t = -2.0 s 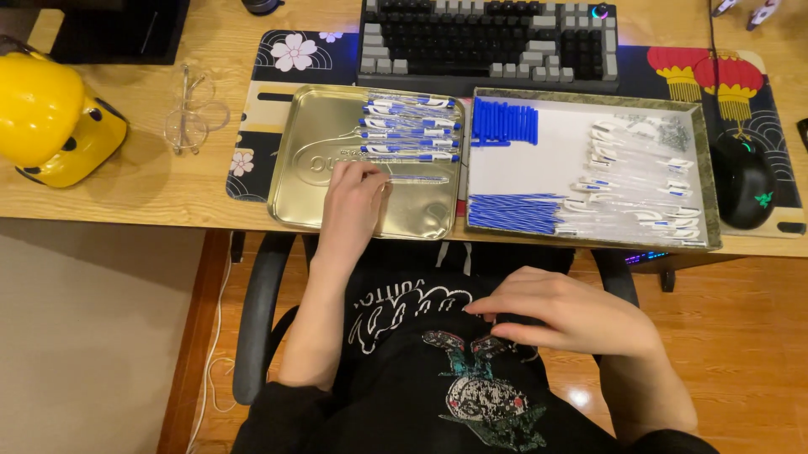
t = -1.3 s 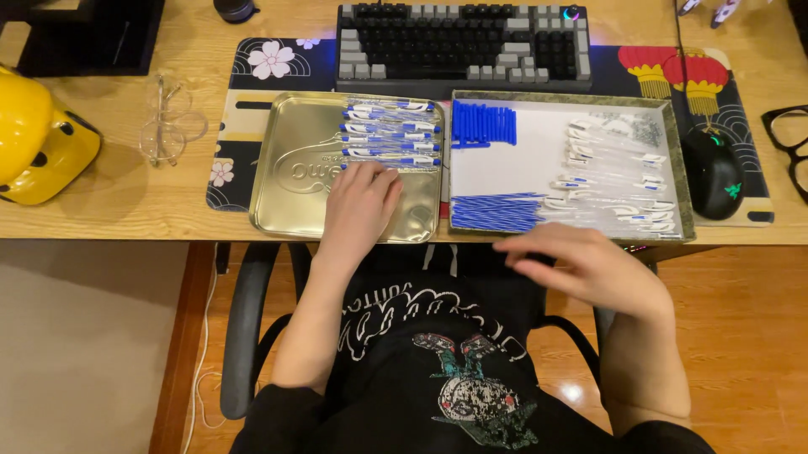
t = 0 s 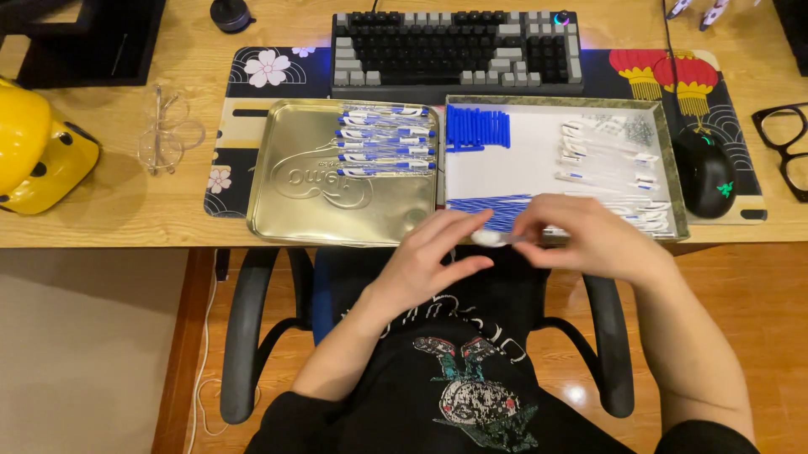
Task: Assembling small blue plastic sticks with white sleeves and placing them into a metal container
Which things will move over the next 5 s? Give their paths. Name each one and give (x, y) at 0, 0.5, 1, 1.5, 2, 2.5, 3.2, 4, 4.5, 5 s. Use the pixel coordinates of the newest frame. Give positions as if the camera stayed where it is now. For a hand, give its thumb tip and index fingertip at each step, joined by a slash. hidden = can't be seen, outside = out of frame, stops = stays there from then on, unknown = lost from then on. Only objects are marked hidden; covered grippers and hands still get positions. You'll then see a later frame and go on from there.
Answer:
clear pen barrel with white clip: (502, 238) (423, 254) (437, 259) (444, 261) (442, 259) (450, 258) (453, 266) (445, 264) (438, 257) (435, 257)
thin blue ink refill: hidden hidden hidden hidden hidden hidden hidden (488, 210) (496, 191) (500, 181)
left hand: (482, 261)/(485, 218) (439, 253)/(451, 251) (450, 261)/(459, 257) (454, 264)/(465, 261) (453, 265)/(464, 261) (457, 264)/(469, 250) (466, 273)/(474, 257) (462, 268)/(462, 255) (461, 267)/(457, 249) (452, 261)/(458, 248)
right hand: (522, 246)/(521, 237) (530, 155)/(522, 141) (527, 166)/(526, 163) (625, 131)/(626, 139) (630, 131)/(622, 125) (638, 111)/(622, 102) (482, 266)/(472, 256) (489, 218)/(489, 212) (496, 197)/(488, 194) (499, 189)/(495, 188)

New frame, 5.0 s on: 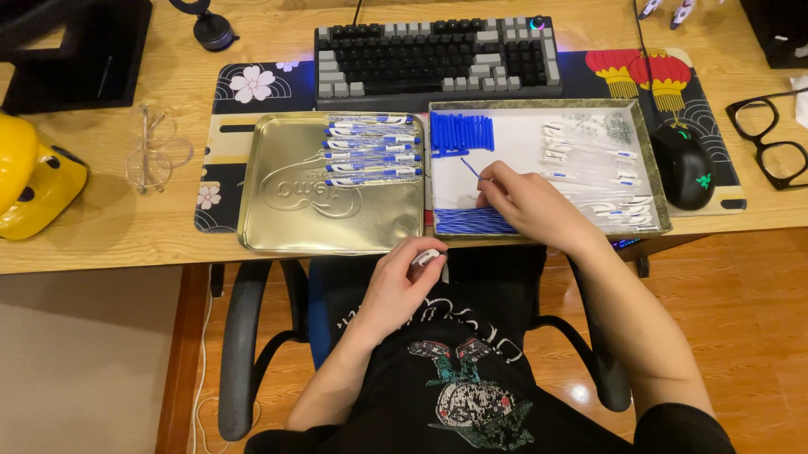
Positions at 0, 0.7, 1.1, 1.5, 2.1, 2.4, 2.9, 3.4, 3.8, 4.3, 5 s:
clear pen barrel with white clip: (424, 259) (405, 257) (418, 257) (416, 256) (410, 250) (411, 247) (407, 249) (408, 250) (415, 252) (424, 254) (438, 258)
thin blue ink refill: (485, 180) (462, 235) (485, 217) (479, 223) (464, 217) (426, 238) hidden hidden hidden hidden hidden
short blue plastic plunger: hidden hidden hidden hidden hidden hidden (487, 131) (506, 129) (511, 133) (508, 133) (455, 244)
left hand: (441, 261)/(446, 249) (430, 250)/(430, 242) (433, 252)/(440, 240) (433, 252)/(435, 245) (426, 247)/(427, 238) (429, 247)/(426, 237) (427, 246)/(423, 238) (427, 246)/(425, 238) (434, 250)/(432, 240) (440, 250)/(442, 230) (445, 262)/(451, 244)
right hand: (483, 189)/(480, 188) (468, 237)/(464, 232) (478, 230)/(476, 215) (469, 234)/(467, 226) (455, 229)/(450, 219) (451, 217)/(442, 188) (489, 152)/(482, 135) (503, 147)/(500, 140) (515, 142)/(512, 133) (507, 148)/(502, 135) (460, 249)/(458, 243)

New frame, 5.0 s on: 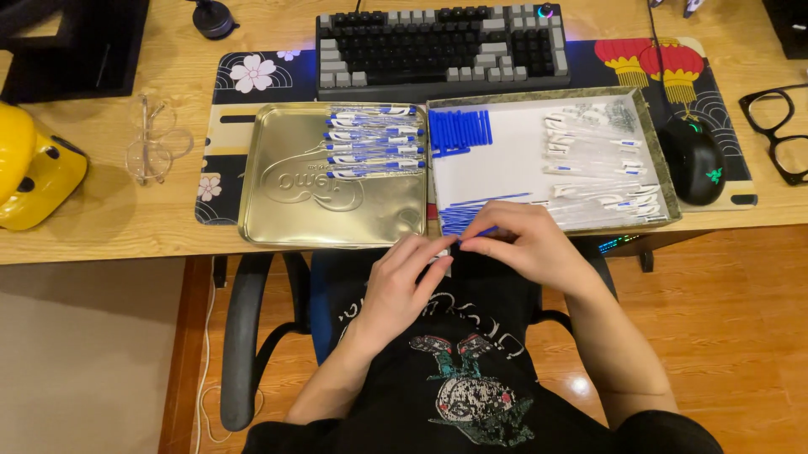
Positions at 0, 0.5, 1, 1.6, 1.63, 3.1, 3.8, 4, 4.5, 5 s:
clear pen barrel with white clip: (441, 255) (432, 258) (428, 255) (440, 258) (442, 259) (363, 197) (373, 183) stops
short blue plastic plunger: (458, 241) (450, 250) (447, 245) hidden hidden (409, 193) (422, 175) (422, 175) hidden hidden
clear pen barrel with white clip: hidden hidden hidden hidden hidden hidden hidden (597, 176) (594, 143) (544, 163)
left hand: (448, 258)/(455, 240) (449, 258)/(447, 246) (441, 252)/(442, 242) (450, 259)/(446, 250) (452, 261)/(447, 252) (400, 202)/(406, 190) (396, 187)/(407, 179) (397, 187)/(409, 178) (418, 190)/(421, 181) (475, 202)/(477, 175)
right hand: (464, 245)/(462, 239) (457, 246)/(449, 239) (462, 247)/(459, 240) (458, 277)/(442, 237) (458, 281)/(442, 239) (488, 281)/(467, 255) (584, 185)/(583, 165) (583, 183)/(578, 175) (577, 146)/(577, 134) (538, 176)/(541, 155)

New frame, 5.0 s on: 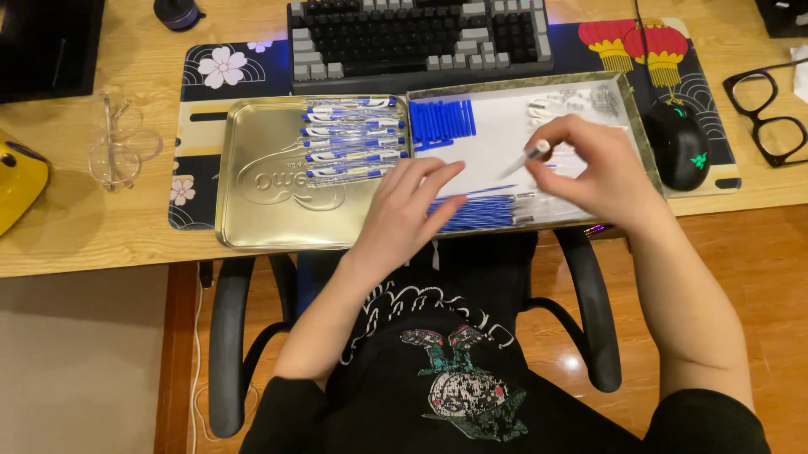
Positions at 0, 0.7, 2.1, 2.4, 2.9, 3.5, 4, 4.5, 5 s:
clear pen barrel with white clip: (528, 156) (451, 255) (456, 261) (449, 255) (445, 251) (438, 242) (413, 239) (405, 234) (423, 239)
thin blue ink refill: hidden hidden hidden hidden hidden hidden (480, 221) (484, 227) (494, 194)
left hand: (458, 199)/(460, 171) (443, 265)/(451, 248) (454, 267)/(456, 255) (446, 259)/(445, 248) (442, 254)/(441, 244) (438, 251)/(437, 238) (426, 243)/(419, 227) (416, 239)/(413, 234) (428, 244)/(433, 223)
right hand: (522, 169)/(524, 149) (592, 105)/(600, 96) (482, 250)/(468, 245) (481, 246)/(470, 241) (473, 244)/(461, 232) (469, 207)/(471, 202) (472, 224)/(466, 219) (467, 233)/(464, 232) (484, 207)/(482, 197)

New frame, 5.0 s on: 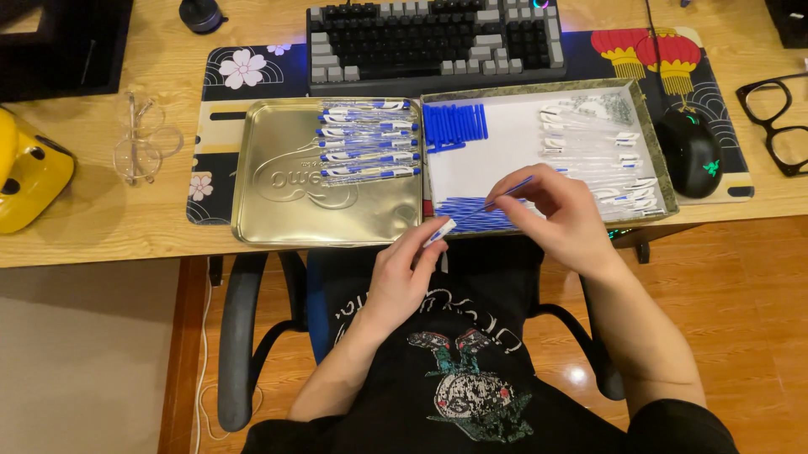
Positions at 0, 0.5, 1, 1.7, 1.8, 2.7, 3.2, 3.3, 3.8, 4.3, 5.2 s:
clear pen barrel with white clip: (436, 236) (442, 241) (438, 240) (432, 237) (433, 237) (440, 241) (437, 246) (437, 246) (433, 249) (432, 251) (438, 256)
short blue plastic plunger: hidden hidden (484, 121) (480, 117) (483, 114) (484, 142) (485, 162) (480, 198) (467, 235) (466, 238) (482, 246)
left hand: (441, 241)/(446, 221) (447, 247)/(459, 219) (443, 246)/(455, 218) (439, 242)/(448, 213) (439, 243)/(449, 214) (446, 250)/(456, 222) (446, 250)/(456, 234) (446, 248)/(454, 235) (449, 251)/(450, 238) (450, 251)/(454, 236) (457, 257)/(463, 242)
right hand: (497, 206)/(495, 196) (507, 192)/(506, 182) (504, 192)/(502, 182) (481, 147)/(473, 123) (484, 146)/(476, 124) (508, 148)/(508, 136) (491, 182)/(478, 149) (480, 214)/(472, 187) (471, 243)/(478, 228) (468, 245)/(467, 232) (477, 244)/(464, 247)

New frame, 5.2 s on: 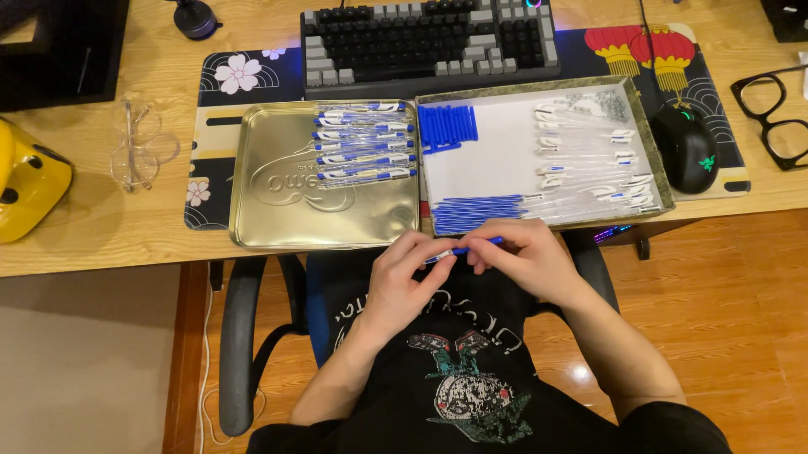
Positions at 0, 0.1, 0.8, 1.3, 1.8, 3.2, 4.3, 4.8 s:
clear pen barrel with white clip: (434, 257) (435, 258) (436, 260) (427, 258) (432, 258) (334, 259) (344, 195) (355, 197)
short blue plastic plunger: (477, 246) (478, 246) (476, 247) (463, 245) (454, 252) (335, 256) hidden hidden
left hand: (453, 258)/(458, 242) (454, 257)/(457, 243) (453, 258)/(456, 247) (446, 254)/(451, 244) (447, 256)/(454, 244) (353, 251)/(350, 267) (336, 205)/(335, 194) (335, 197)/(336, 191)
right hand: (473, 245)/(460, 247) (473, 243)/(460, 246) (469, 244)/(457, 250) (466, 249)/(454, 225) (461, 251)/(457, 247) (502, 262)/(481, 262) (492, 268)/(474, 269) (548, 178)/(532, 181)

